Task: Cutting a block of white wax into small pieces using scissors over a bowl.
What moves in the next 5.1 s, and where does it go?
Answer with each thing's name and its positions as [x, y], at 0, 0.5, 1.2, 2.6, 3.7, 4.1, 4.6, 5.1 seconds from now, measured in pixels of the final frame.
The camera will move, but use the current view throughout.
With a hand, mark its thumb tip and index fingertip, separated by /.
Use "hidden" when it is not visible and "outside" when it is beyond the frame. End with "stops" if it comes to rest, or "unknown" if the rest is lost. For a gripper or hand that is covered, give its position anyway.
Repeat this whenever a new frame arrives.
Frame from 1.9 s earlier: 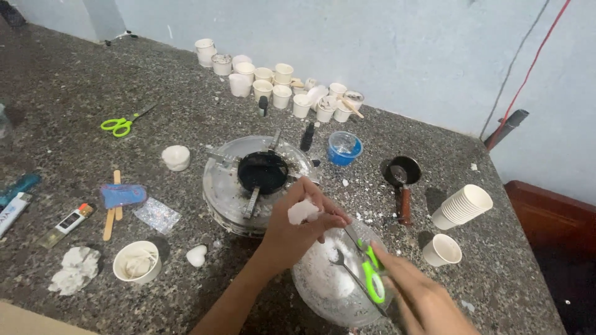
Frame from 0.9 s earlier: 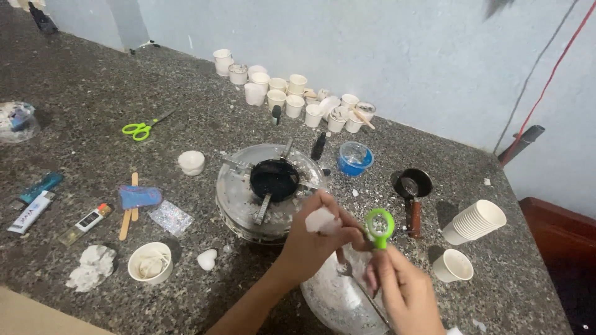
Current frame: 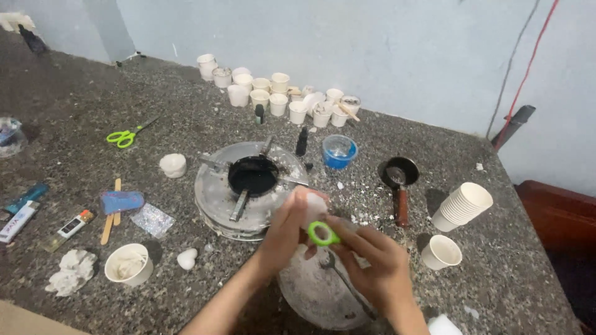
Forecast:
small white wax chunk: [315, 205] [320, 217] [325, 220] [322, 225] stops
left hand: [305, 196]/[325, 206] [308, 194]/[338, 206] [342, 254]/[339, 212] [341, 255]/[331, 220] [342, 251]/[330, 220] [334, 255]/[331, 224] [342, 253]/[327, 214] [342, 250]/[332, 214]

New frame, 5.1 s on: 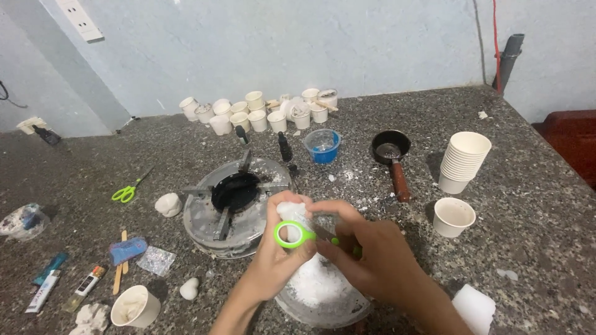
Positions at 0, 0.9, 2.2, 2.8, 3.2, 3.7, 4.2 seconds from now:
left hand: [318, 238]/[304, 202] [320, 242]/[303, 210] [321, 243]/[303, 209] [322, 244]/[304, 210] [320, 243]/[303, 212] stops
right hand: [315, 245]/[311, 218] [315, 246]/[315, 230] [317, 248]/[313, 221] [316, 250]/[310, 211] [316, 250]/[312, 213] [315, 250]/[311, 216] [315, 251]/[312, 219]

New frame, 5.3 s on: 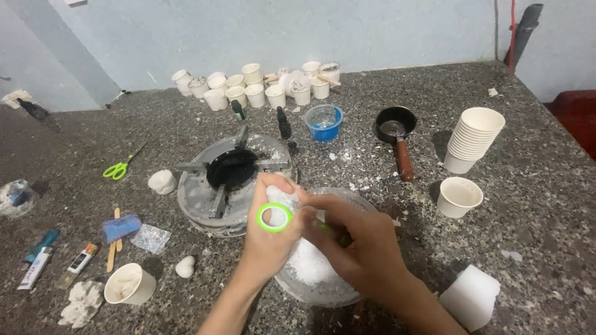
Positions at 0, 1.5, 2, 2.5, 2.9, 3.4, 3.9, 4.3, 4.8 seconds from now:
left hand: [311, 210]/[292, 193] [297, 213]/[295, 180] [310, 219]/[289, 181] [313, 222]/[280, 189] [314, 223]/[282, 193] [314, 225]/[282, 195] [316, 222]/[291, 201] [317, 224]/[296, 206] [319, 216]/[294, 192]
right hand: [304, 224]/[303, 208] [304, 227]/[299, 182] [303, 226]/[303, 195] [304, 227]/[299, 190] [305, 228]/[300, 193] [304, 228]/[298, 194] [305, 227]/[298, 191] [308, 227]/[302, 191] [311, 228]/[305, 187]

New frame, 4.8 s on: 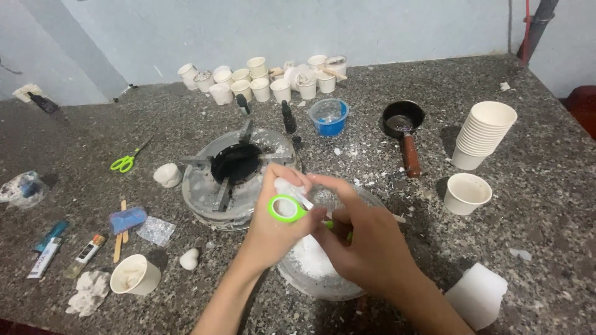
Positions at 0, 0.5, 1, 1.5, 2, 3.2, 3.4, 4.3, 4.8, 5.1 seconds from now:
left hand: [323, 210]/[298, 186] [317, 206]/[287, 180] [320, 207]/[299, 190] [318, 203]/[290, 183] [317, 206]/[293, 188] [319, 205]/[290, 182] stops

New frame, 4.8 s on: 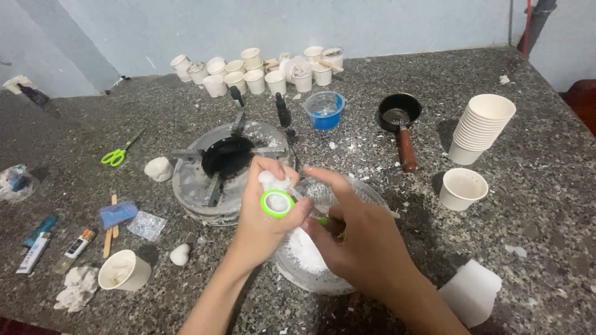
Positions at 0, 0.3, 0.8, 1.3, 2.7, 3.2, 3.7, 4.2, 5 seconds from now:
left hand: [310, 202]/[282, 180] [311, 201]/[281, 177] [305, 199]/[279, 184] [310, 205]/[293, 188] [315, 219]/[293, 199] [309, 214]/[279, 174] [306, 203]/[286, 178] [309, 200]/[295, 179] [306, 200]/[288, 180]
right hand: [308, 224]/[307, 173] [306, 221]/[307, 173] [303, 224]/[303, 176] [304, 227]/[304, 179] [312, 223]/[298, 183] [299, 227]/[301, 173] [298, 226]/[302, 172] [304, 220]/[305, 195] [303, 228]/[301, 196]

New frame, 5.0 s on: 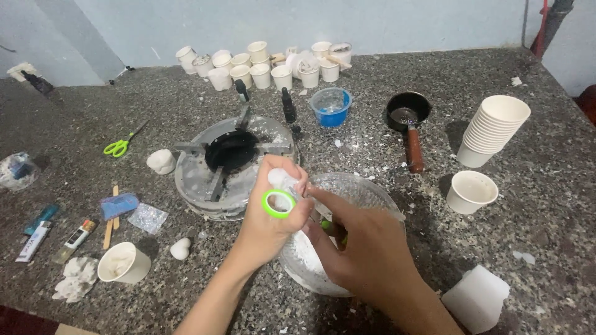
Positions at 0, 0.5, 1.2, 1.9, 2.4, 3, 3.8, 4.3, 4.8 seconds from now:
green-handled scissors: [312, 214] [312, 216] [312, 215] [298, 210] [303, 213] [304, 213] [310, 215] stops
small white wax chunk: [283, 182] [285, 185] [283, 181] [270, 176] [272, 179] [274, 180] [278, 180] stops
left hand: [313, 198]/[296, 178] [312, 198]/[301, 187] [308, 197]/[296, 177] [298, 190]/[282, 171] [304, 196]/[285, 178] [305, 196]/[288, 186] [311, 196]/[290, 181] [306, 188]/[291, 179] [314, 196]/[294, 178]
right hand: [309, 227]/[308, 194] [310, 225]/[304, 203] [305, 227]/[340, 242] [302, 235]/[318, 231] [303, 227]/[335, 239] [303, 225]/[336, 241] [311, 229]/[350, 246] [311, 225]/[345, 241] [312, 225]/[353, 242]

